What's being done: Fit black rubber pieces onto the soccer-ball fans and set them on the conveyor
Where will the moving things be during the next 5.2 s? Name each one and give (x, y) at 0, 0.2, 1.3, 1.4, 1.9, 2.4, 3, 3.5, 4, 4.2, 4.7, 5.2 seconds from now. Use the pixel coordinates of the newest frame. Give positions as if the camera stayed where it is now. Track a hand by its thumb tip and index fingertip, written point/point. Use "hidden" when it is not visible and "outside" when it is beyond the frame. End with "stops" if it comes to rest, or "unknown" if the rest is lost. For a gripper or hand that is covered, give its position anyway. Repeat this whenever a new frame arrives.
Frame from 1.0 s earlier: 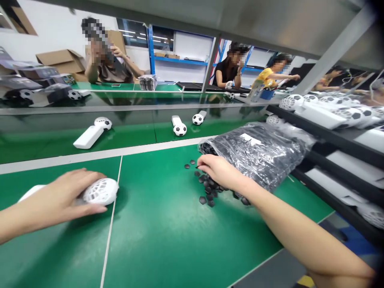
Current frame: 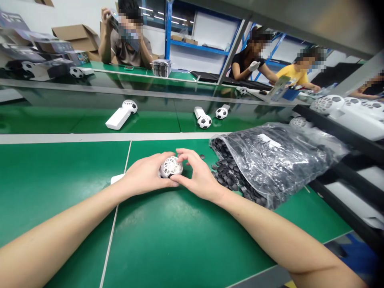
black rubber pentagon: (171, 176) (170, 176) (160, 171) (159, 171) (159, 172) (159, 172) hidden hidden hidden hidden hidden hidden
black rubber pentagon: hidden hidden (197, 157) (196, 159) (172, 176) (170, 175) (163, 177) (161, 176) (164, 176) (164, 176) hidden hidden
black rubber pentagon: hidden hidden hidden hidden hidden hidden (203, 155) (186, 167) (176, 177) (175, 177) (168, 173) (158, 174)
black rubber pentagon: hidden hidden hidden hidden hidden hidden hidden hidden hidden hidden (207, 169) (196, 172)
left hand: (179, 183)/(177, 156) (177, 181)/(177, 155) (156, 167)/(174, 154) (154, 165)/(174, 153) (178, 185)/(175, 155) (178, 179)/(174, 161) (177, 186)/(180, 163) (169, 186)/(182, 166) (179, 181)/(183, 163) (178, 180)/(183, 162) (171, 180)/(176, 161) (163, 182)/(178, 164)
right hand: (173, 177)/(175, 163) (173, 178)/(174, 154) (196, 160)/(196, 159) (196, 161)/(195, 160) (175, 176)/(171, 179) (171, 176)/(170, 159) (202, 157)/(202, 156) (189, 168)/(186, 169) (178, 177)/(181, 177) (176, 178)/(181, 173) (206, 165)/(208, 164) (211, 166)/(206, 169)

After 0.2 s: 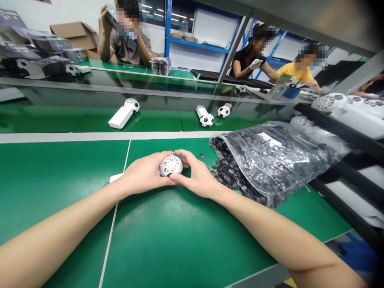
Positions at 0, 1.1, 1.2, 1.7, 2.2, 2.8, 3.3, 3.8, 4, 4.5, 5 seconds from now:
black rubber pentagon: (170, 175) (160, 171) (159, 171) (158, 171) (158, 171) hidden hidden hidden hidden hidden hidden
black rubber pentagon: hidden (197, 157) (196, 158) (171, 176) (169, 174) (162, 177) (161, 175) (163, 175) (163, 175) hidden hidden
black rubber pentagon: hidden hidden hidden hidden hidden (203, 154) (186, 166) (176, 176) (175, 176) (167, 172) (157, 174)
black rubber pentagon: hidden hidden hidden hidden hidden hidden hidden hidden hidden (207, 168) (196, 171)
left hand: (177, 180)/(177, 155) (156, 167)/(173, 153) (154, 164)/(174, 152) (178, 185)/(174, 154) (178, 178)/(174, 160) (177, 185)/(180, 162) (169, 185)/(182, 165) (178, 181)/(182, 163) (178, 179)/(182, 162) (170, 180)/(176, 161) (163, 181)/(178, 163)
right hand: (172, 177)/(174, 153) (196, 159)/(196, 158) (196, 160)/(195, 159) (175, 175)/(171, 178) (171, 175)/(170, 158) (202, 156)/(202, 155) (189, 167)/(186, 168) (177, 176)/(180, 176) (175, 177)/(180, 172) (206, 164)/(208, 164) (211, 166)/(206, 168)

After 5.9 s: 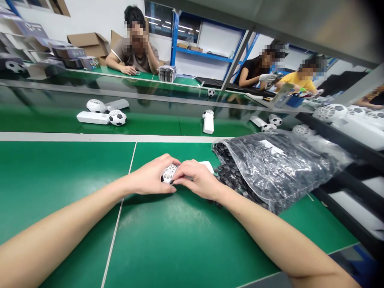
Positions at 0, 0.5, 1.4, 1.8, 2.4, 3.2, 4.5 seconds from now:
white soccer-ball fan: (172, 173) (172, 174) hidden hidden (114, 165) (173, 183) (178, 170)
black rubber pentagon: hidden hidden hidden hidden (197, 176) (198, 172) (179, 177)
right hand: (174, 182)/(175, 184) (173, 182)/(179, 180) (213, 185)/(216, 178) (212, 180)/(212, 175) (200, 176)/(197, 178) (201, 173)/(200, 174) (213, 178)/(213, 178)

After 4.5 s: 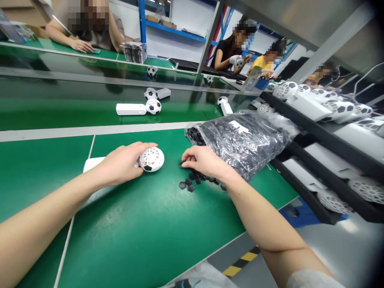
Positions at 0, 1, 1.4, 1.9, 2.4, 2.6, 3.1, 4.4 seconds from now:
white soccer-ball fan: (145, 161) (151, 164) (151, 162) (151, 162) (145, 160) (147, 159) (151, 164) (153, 164)
black rubber pentagon: (182, 163) (167, 165) (160, 171) (160, 170) (149, 171) (150, 170) (141, 176) (145, 175)
left hand: (143, 166)/(157, 145) (142, 167)/(164, 150) (166, 179)/(162, 152) (166, 175)/(162, 153) (157, 181)/(158, 152) (164, 175)/(156, 154) (150, 182)/(166, 160) (151, 182)/(167, 160)
right hand: (184, 163)/(184, 163) (169, 166)/(165, 166) (164, 172)/(160, 173) (163, 170)/(170, 167) (190, 151)/(191, 152) (190, 159)/(188, 157) (178, 160)/(174, 160) (174, 164)/(169, 163)

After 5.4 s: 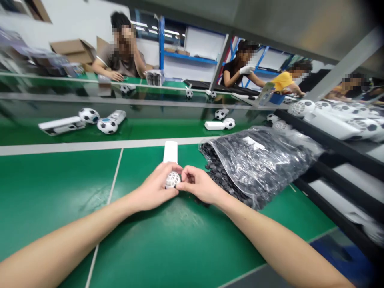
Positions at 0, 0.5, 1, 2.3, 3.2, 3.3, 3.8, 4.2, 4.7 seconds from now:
white soccer-ball fan: (172, 174) (168, 174) (171, 174) (175, 175) (176, 175) (176, 175) (174, 173) (175, 173) (169, 164)
black rubber pentagon: (178, 186) (168, 185) (167, 185) (163, 181) (164, 182) (165, 182) (163, 180) hidden hidden
left hand: (176, 189)/(183, 173) (172, 195)/(180, 171) (168, 194)/(179, 169) (168, 188)/(180, 169) (183, 188)/(180, 170) (182, 188)/(179, 170) (178, 185)/(178, 170) (176, 184)/(178, 170) (165, 156)/(167, 156)
right hand: (178, 184)/(187, 181) (208, 177)/(207, 182) (207, 184)/(205, 183) (185, 183)/(181, 184) (179, 183)/(176, 185) (178, 182)/(177, 184) (176, 181)/(179, 182) (174, 180)/(179, 180) (197, 161)/(196, 163)

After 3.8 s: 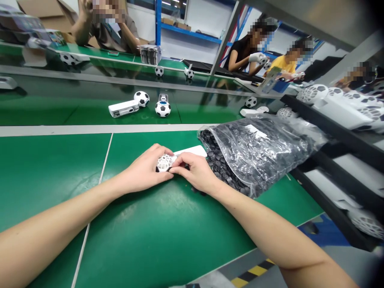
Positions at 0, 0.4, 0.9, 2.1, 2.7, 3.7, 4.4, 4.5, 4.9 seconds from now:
white soccer-ball fan: (170, 162) (170, 161) (162, 151) (71, 79) (158, 83) stops
left hand: (173, 174)/(174, 158) (172, 173)/(174, 158) (159, 143)/(162, 143) (134, 122)/(125, 105) (138, 130)/(134, 121) (194, 212)/(204, 184) (181, 168)/(183, 172) (180, 168)/(183, 172) (177, 158)/(183, 145)
right hand: (171, 170)/(174, 171) (169, 169)/(175, 169) (196, 149)/(194, 151) (181, 163)/(181, 166) (177, 169)/(177, 169) (202, 148)/(211, 138) (184, 163)/(180, 160) (185, 163)/(181, 162) (185, 161)/(182, 158)

